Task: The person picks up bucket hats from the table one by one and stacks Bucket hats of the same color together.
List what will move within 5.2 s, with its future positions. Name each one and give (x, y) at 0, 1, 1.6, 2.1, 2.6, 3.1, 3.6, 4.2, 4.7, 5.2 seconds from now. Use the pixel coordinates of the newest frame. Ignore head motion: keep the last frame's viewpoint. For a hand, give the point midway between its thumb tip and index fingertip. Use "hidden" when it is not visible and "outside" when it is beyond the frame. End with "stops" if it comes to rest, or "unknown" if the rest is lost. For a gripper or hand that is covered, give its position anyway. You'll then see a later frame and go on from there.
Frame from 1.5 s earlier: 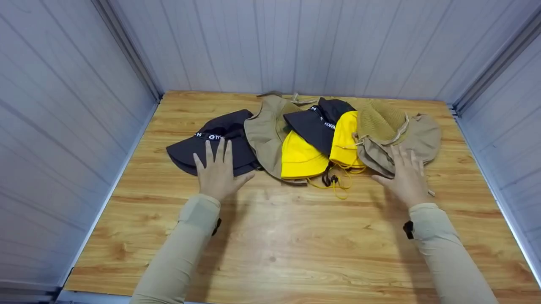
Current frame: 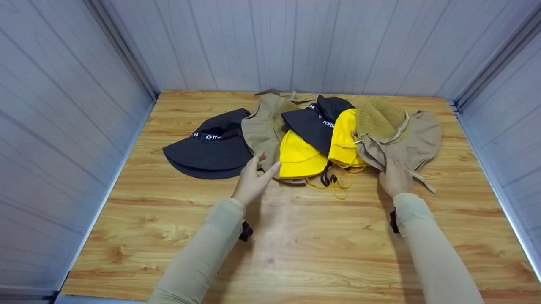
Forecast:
khaki hat with knitted crown: (396, 137) (402, 138) (386, 127) (365, 147) (351, 151) (349, 154) (348, 159) (343, 156) (343, 151) (334, 151)
left hand: (269, 154) (290, 154) (302, 154) (316, 153) (317, 148) (304, 150) (306, 152) (307, 149) (304, 147) (298, 142)
right hand: (382, 163) (389, 137) (387, 132) (344, 152) (320, 167) (310, 176) (315, 174) (355, 153) (379, 149) (368, 151)

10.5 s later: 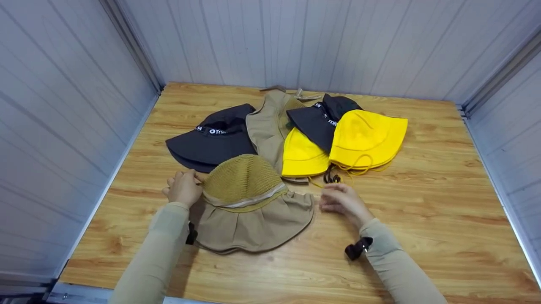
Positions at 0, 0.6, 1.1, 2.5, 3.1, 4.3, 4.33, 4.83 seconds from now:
yellow bucket hat: (367, 139) (367, 139) (367, 139) (364, 146) (342, 149) (326, 155) (327, 155) (334, 161)
left hand: (198, 184) (238, 175) (267, 171) (286, 167) (296, 157) (284, 155) (283, 155) (282, 160)
right hand: (321, 187) (354, 165) (359, 162) (349, 160) (329, 166) (340, 162) (341, 162) (363, 154)

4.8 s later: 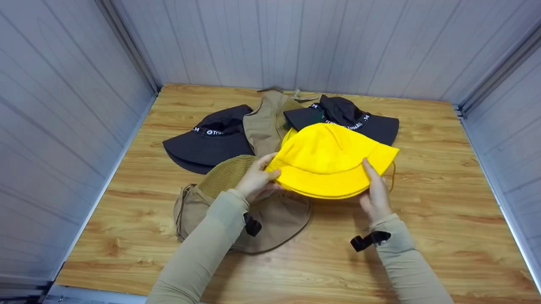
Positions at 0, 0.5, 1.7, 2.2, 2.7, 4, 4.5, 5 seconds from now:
yellow bucket hat: (330, 160) (332, 163) (365, 190) (368, 203) (369, 208) stops
left hand: (279, 160) (280, 161) (305, 181) (312, 194) (314, 197) (311, 195) (295, 176) (280, 160)
right hand: (360, 154) (371, 155) (406, 188) (410, 202) (412, 208) (422, 207) (427, 200) (410, 180)

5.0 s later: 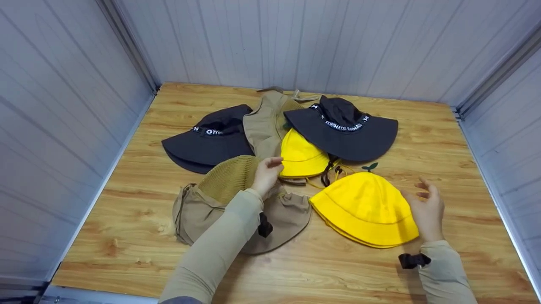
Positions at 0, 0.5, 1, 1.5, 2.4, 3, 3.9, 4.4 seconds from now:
yellow bucket hat: (302, 155) (302, 156) (302, 156) (302, 156) (302, 154) (297, 150) (299, 165) (310, 168)
left hand: (280, 160) (278, 160) (281, 164) (286, 166) (284, 161) (265, 150) (251, 154) (261, 155)
right hand: (410, 181) (370, 168) (338, 167) (332, 173) (332, 174) (336, 173) (333, 170) (351, 171)

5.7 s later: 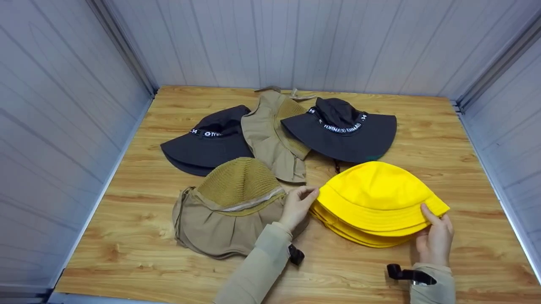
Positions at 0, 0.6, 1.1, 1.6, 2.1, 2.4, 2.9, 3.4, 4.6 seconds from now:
yellow bucket hat: (380, 198) (377, 205) stops
khaki hat with knitted crown: (276, 135) (276, 135) (276, 135) (276, 135) (276, 135) (276, 135) (276, 135) (270, 134) (259, 134)
left hand: (316, 188) (317, 192) (317, 194) (317, 192) (293, 170) (279, 155) (260, 149) (255, 155) (249, 149)
right hand: (424, 197) (416, 205) (421, 208) (419, 209) (417, 201) (386, 183) (338, 167) (312, 166) (305, 160)

